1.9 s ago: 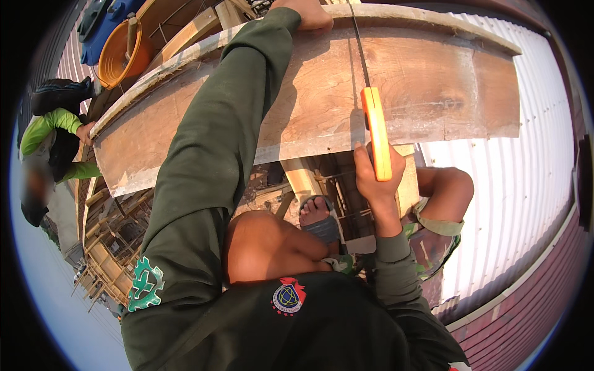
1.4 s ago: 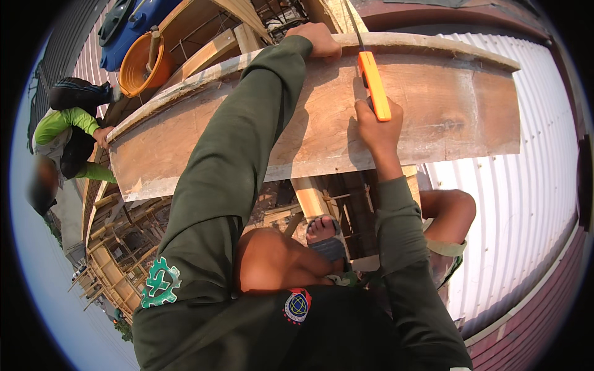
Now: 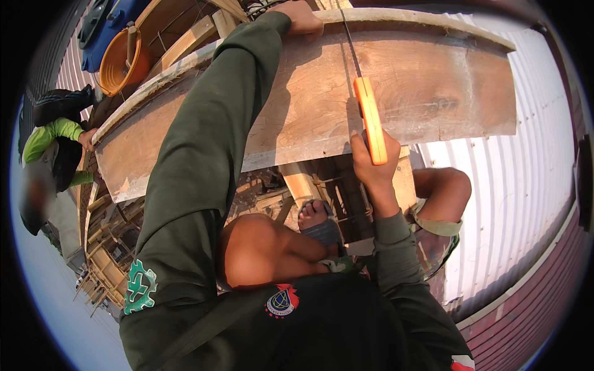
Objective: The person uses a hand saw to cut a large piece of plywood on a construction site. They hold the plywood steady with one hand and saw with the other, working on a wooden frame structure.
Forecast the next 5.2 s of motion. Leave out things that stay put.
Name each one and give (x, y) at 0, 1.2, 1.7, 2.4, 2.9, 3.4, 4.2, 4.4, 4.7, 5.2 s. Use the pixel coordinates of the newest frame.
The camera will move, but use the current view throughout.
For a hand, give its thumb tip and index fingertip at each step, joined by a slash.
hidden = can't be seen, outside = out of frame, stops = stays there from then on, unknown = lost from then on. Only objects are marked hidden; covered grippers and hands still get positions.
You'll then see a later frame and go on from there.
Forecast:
hand saw with orange handle: (364, 89) (372, 108) (354, 37) (369, 87) (371, 90) (378, 88) (411, 74) (401, 72) (401, 72) (405, 66)
plywood panel with wooden edge strip: (306, 93) (303, 92) (296, 93) (272, 99) (284, 97) (298, 96) (359, 80) (362, 71) (360, 72) (376, 65)
left hand: (317, 16)/(300, 18) (321, 14)/(307, 15) (319, 7)/(298, 5) (271, 28)/(247, 8) (247, 51)/(223, 51) (252, 61)/(225, 63) (295, 63)/(267, 64) (288, 64)/(266, 62) (287, 65)/(266, 62) (345, 34)/(323, 2)
right hand: (359, 126)/(359, 125) (362, 138)/(370, 148) (352, 100)/(362, 109) (365, 129)/(371, 136) (363, 134)/(373, 142) (372, 133)/(382, 140) (410, 118)/(419, 120) (405, 123)/(412, 121) (407, 121)/(412, 120) (411, 113)/(418, 113)

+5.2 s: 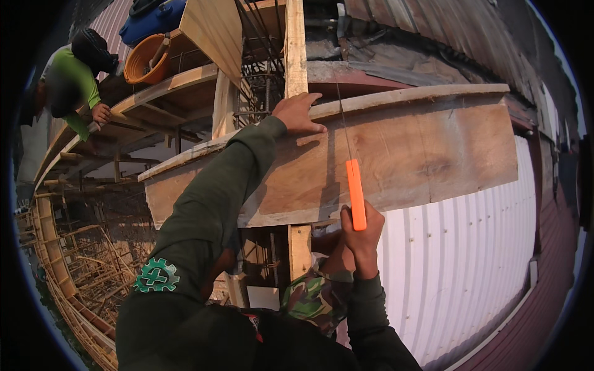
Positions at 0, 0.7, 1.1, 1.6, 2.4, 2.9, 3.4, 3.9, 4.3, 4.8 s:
hand saw with orange handle: (353, 168) (358, 130) (357, 133) (361, 161) (359, 131) (354, 124) (371, 185) (353, 122) (354, 129) (357, 196)
plywood panel with wooden edge strip: (336, 160) (333, 176) (333, 176) (332, 174) (330, 176) (329, 173) (329, 173) (328, 173) (326, 171) (320, 189)
left hand: (321, 128)/(317, 94) (329, 129)/(325, 122) (335, 134)/(329, 122) (333, 126)/(325, 112) (334, 131)/(328, 118) (335, 132)/(329, 123) (334, 121)/(324, 112) (333, 127)/(327, 121) (326, 128)/(320, 91) (261, 358)/(270, 352)
right hand: (344, 205)/(350, 206) (349, 168)/(356, 172) (348, 179)/(356, 183) (349, 199)/(354, 191) (348, 172)/(355, 175) (346, 169)/(354, 174) (354, 206)/(359, 205) (347, 166)/(355, 169) (341, 167)/(354, 160) (309, 352)/(305, 342)

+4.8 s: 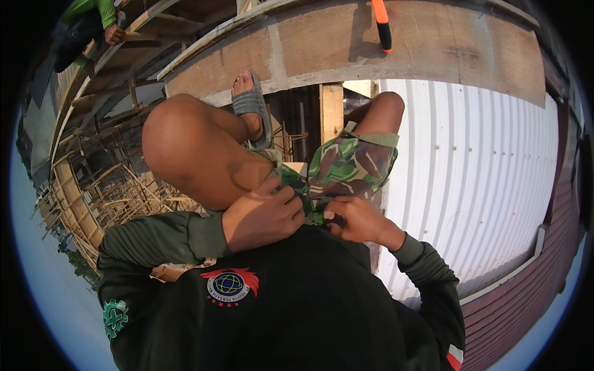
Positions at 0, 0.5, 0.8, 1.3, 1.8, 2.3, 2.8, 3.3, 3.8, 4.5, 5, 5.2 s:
hand saw with orange handle: (380, 11) (380, 11) (380, 11) (380, 11) (380, 11) (380, 11) (380, 11) (380, 11) (380, 11) outside (378, 11) outside
plywood panel with wooden edge strip: (343, 37) (343, 37) (343, 37) (343, 37) (343, 37) (343, 37) (343, 37) (343, 37) (343, 37) (348, 42) (354, 46) (353, 45)
left hand: (281, 218)/(291, 210) (283, 242)/(290, 235) (287, 240)/(294, 233) (283, 239)/(280, 232) (281, 229)/(287, 221) (299, 226)/(307, 218) (290, 238)/(293, 234) (287, 243)/(289, 238) (333, 147)/(334, 129) (348, 9)/outside (350, 2)/outside (348, 1)/outside
right hand: (334, 223)/(330, 209) (325, 248)/(321, 239) (327, 252)/(320, 247) (318, 234)/(321, 218) (319, 229)/(316, 219) (320, 225)/(318, 216) (322, 232)/(318, 228) (318, 235)/(318, 230) (345, 181)/(343, 161) (377, 26)/(387, 29) (394, 67)/(400, 71) (382, 22)/(389, 29)

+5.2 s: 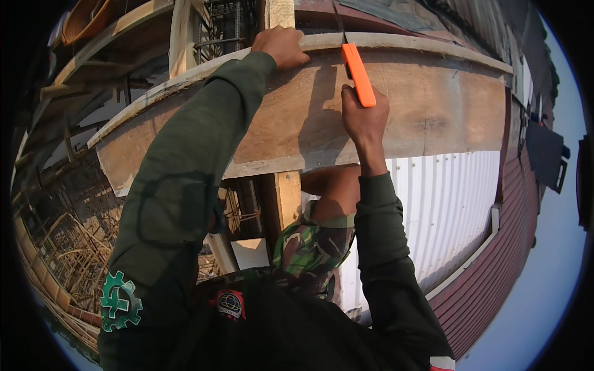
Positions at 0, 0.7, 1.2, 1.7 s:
hand saw with orange handle: (351, 54) (347, 52) (358, 119) (346, 48)
left hand: (303, 57)/(297, 45) (311, 59)/(302, 41) (315, 52)/(308, 42) (316, 50)/(310, 38)
right hand: (348, 97)/(353, 104) (340, 94)/(345, 96) (345, 159)/(351, 161) (342, 95)/(349, 102)

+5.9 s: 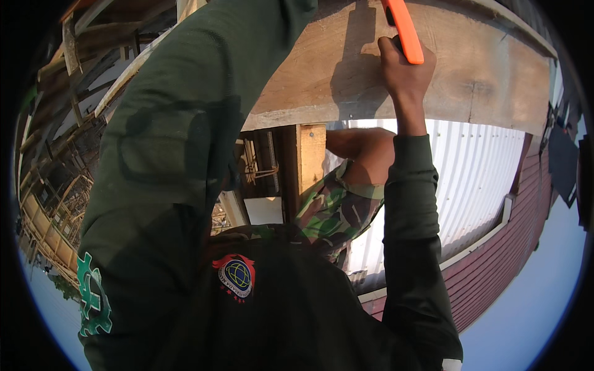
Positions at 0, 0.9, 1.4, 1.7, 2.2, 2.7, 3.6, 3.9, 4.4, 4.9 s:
hand saw with orange handle: (395, 7) (402, 24) (397, 23) outside (408, 80) outside (413, 70) (403, 32) (403, 64) (384, 4)
plywood panel with wooden edge strip: hidden hidden hidden hidden (319, 50) (315, 52) (315, 53) (314, 56) (324, 52) (355, 46)
right hand: (388, 57)/(393, 64) (395, 71)/(401, 77) (392, 83)/(395, 79) (384, 57)/(392, 67) (392, 106)/(400, 109) (387, 43)/(396, 56) (398, 101)/(403, 94) (391, 83)/(397, 80) (386, 97)/(392, 91) (366, 43)/(375, 47)

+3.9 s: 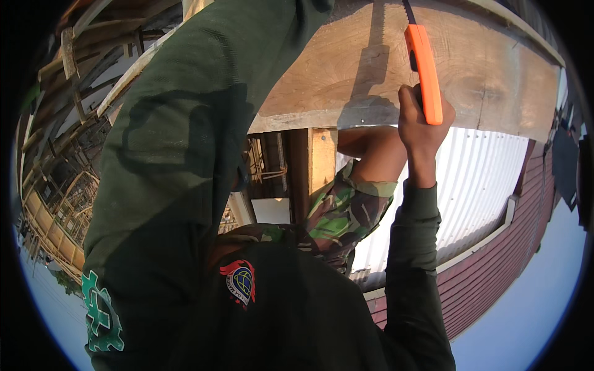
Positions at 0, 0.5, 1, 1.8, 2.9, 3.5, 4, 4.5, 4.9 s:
hand saw with orange handle: (417, 37) (415, 70) (398, 7) (411, 102) (420, 92) (402, 12) (423, 104) (414, 25) (405, 1)
plywood panel with wooden edge strip: (325, 58) (335, 54) (367, 49) (348, 50) (334, 52) (320, 44) (332, 51) stops
left hand: (372, 5)/outside (369, 1)/outside outside outside outside outside outside outside outside
right hand: (403, 89)/(409, 85) (398, 103)/(404, 97) (379, 48)/(387, 51) (395, 142)/(398, 129) (403, 132)/(407, 119) (394, 74)/(395, 74) (405, 126)/(409, 116) (409, 78)/(410, 84) (404, 60)/(409, 68)

